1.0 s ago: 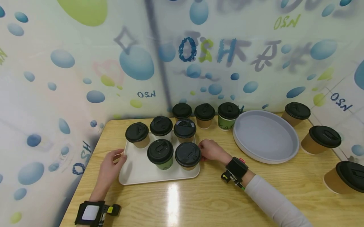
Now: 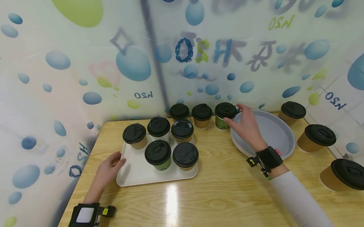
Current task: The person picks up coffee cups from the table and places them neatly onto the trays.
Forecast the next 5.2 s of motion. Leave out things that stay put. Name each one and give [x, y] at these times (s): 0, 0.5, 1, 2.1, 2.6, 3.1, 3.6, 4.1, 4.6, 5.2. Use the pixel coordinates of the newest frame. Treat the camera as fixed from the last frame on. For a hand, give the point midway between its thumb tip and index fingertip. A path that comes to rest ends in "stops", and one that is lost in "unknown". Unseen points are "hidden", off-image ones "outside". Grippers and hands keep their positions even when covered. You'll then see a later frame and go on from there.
green paper cup with black lid: [225, 116] [223, 115] [222, 117] [226, 157] [228, 157] [228, 158] [228, 158] [228, 158] [228, 157] [231, 162]
left hand: [119, 156] [120, 156] [120, 156] [120, 156] [119, 155] [126, 154] [206, 168] [219, 159] [223, 159] [228, 163]
right hand: [229, 112] [222, 110] [221, 112] [223, 155] [226, 154] [256, 129] [270, 121] [275, 120] stops

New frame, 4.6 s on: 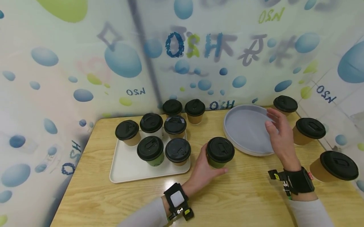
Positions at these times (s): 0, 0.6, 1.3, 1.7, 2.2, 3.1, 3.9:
green paper cup with black lid: [220, 153] [221, 157] [166, 153] [124, 144] [97, 146] [112, 155] [99, 157]
left hand: [215, 155] [219, 158] [174, 155] [135, 146] [111, 148] [120, 156] [107, 167]
right hand: [265, 115] [265, 115] [256, 119] [255, 120] [254, 122] [241, 127] [192, 152]

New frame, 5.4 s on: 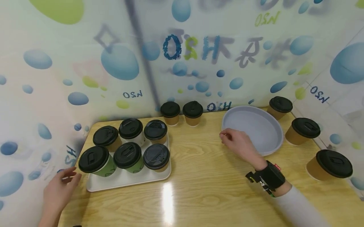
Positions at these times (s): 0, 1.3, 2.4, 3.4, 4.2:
round gray tray: [253, 131] [252, 131] [245, 136] stops
left hand: [74, 171] [196, 162] [202, 166] [196, 129] [189, 115]
right hand: [218, 136] [280, 140] [268, 143] stops

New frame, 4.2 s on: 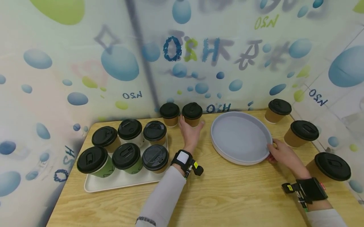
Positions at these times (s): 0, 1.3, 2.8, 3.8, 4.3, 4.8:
brown paper cup with black lid: [192, 114] [195, 113] [222, 125] [225, 124] stops
left hand: [188, 117] [193, 115] [220, 127] [195, 118] [179, 114] [170, 113]

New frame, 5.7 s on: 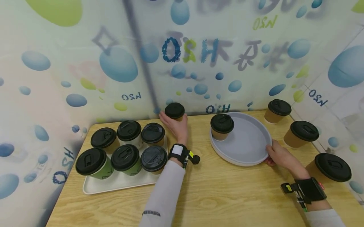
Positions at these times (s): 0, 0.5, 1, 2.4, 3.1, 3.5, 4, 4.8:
brown paper cup with black lid: [175, 113] [177, 114] [190, 115] [218, 127] [224, 128] [224, 130] [224, 131] [222, 126]
left hand: [170, 111] [173, 113] [186, 113] [214, 125] [220, 127] [220, 129] [219, 130] [231, 158]
right hand: [263, 145] [263, 145] [264, 154] [267, 147] [268, 146] [268, 146] [268, 146] [267, 155]

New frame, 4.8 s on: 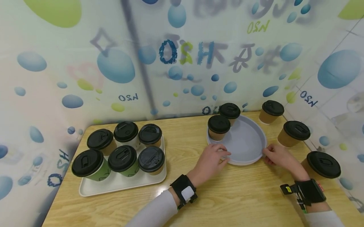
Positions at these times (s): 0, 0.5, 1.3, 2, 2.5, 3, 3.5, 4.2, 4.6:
brown paper cup with black lid: [321, 165] [321, 165] [321, 165] [317, 166] [314, 165] [311, 163] [310, 157] [282, 134] [270, 127]
right hand: [262, 154] [267, 150] [332, 140] [322, 150] [317, 152] [312, 155] [314, 148] [283, 126] [270, 119]

